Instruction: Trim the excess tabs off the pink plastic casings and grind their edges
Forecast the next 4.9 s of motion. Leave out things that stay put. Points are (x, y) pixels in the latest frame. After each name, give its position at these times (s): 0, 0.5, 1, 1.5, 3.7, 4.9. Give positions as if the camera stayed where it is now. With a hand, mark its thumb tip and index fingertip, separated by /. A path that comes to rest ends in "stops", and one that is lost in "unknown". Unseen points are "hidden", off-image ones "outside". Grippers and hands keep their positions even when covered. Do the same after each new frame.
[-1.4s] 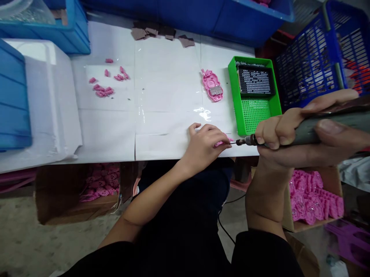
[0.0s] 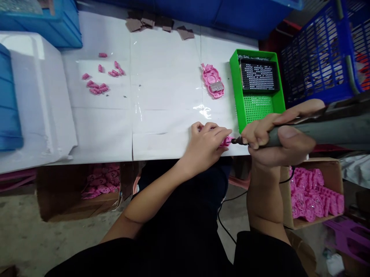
grey electric rotary tool: (312, 129) (365, 132) outside outside hidden outside
pink plastic casing with grey insert: (213, 81) (213, 81) (213, 81) (214, 82) (227, 143) (229, 143)
left hand: (227, 145)/(232, 134) (221, 154)/(225, 145) unknown
right hand: (277, 123)/(284, 124) outside (352, 49)/(359, 49) (339, 47)/(340, 56) unknown

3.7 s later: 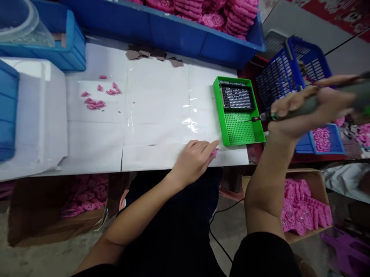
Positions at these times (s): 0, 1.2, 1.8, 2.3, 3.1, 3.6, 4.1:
grey electric rotary tool: hidden (332, 114) (327, 154) (326, 155) (310, 143) (320, 147) outside
left hand: (214, 154)/(219, 142) (214, 154)/(219, 144) (216, 156)/(217, 152) (217, 155)/(217, 155) (213, 158)/(220, 145) (216, 161)/(221, 154) (218, 171)/(223, 171)

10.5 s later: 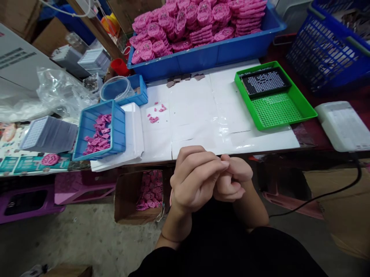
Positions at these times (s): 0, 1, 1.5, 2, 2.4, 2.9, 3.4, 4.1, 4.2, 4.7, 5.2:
left hand: (224, 162)/(228, 164) (220, 155)/(221, 160) (218, 156)/(218, 159) (215, 151)/(216, 155) (215, 156)/(218, 159) (222, 147)/(225, 143) (230, 137)/(229, 134) (160, 47)/(154, 47) (166, 45)/(159, 44) (188, 55)/(185, 57) (222, 77)/(222, 72)
right hand: (231, 150)/(240, 185) (222, 144)/(235, 179) (220, 145)/(235, 178) (219, 141)/(233, 177) (210, 143)/(230, 177) (295, 123)/(295, 125) (285, 107)/(278, 125) (251, 116)/(245, 128) (252, 117)/(247, 131) (254, 125)/(238, 136) (261, 130)/(244, 142)

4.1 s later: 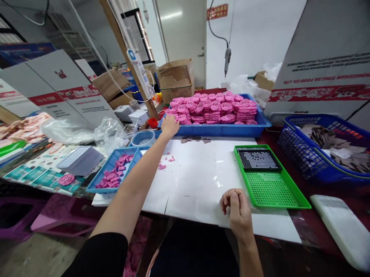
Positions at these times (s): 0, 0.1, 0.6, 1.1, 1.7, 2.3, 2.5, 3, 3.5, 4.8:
left hand: (177, 121)/(173, 119) (181, 120)/(177, 118) (195, 128)/(193, 128) (218, 146)/(219, 142) (213, 146)/(212, 144) (202, 139)/(203, 136) (201, 139)/(202, 136) (200, 134)/(201, 131) (230, 115)/(232, 113) unknown
right hand: (233, 191)/(229, 200) (234, 192)/(231, 204) (236, 200)/(224, 205) (241, 207)/(230, 214) (233, 200)/(227, 206) (208, 140)/(208, 140) (212, 143)/(212, 142) stops

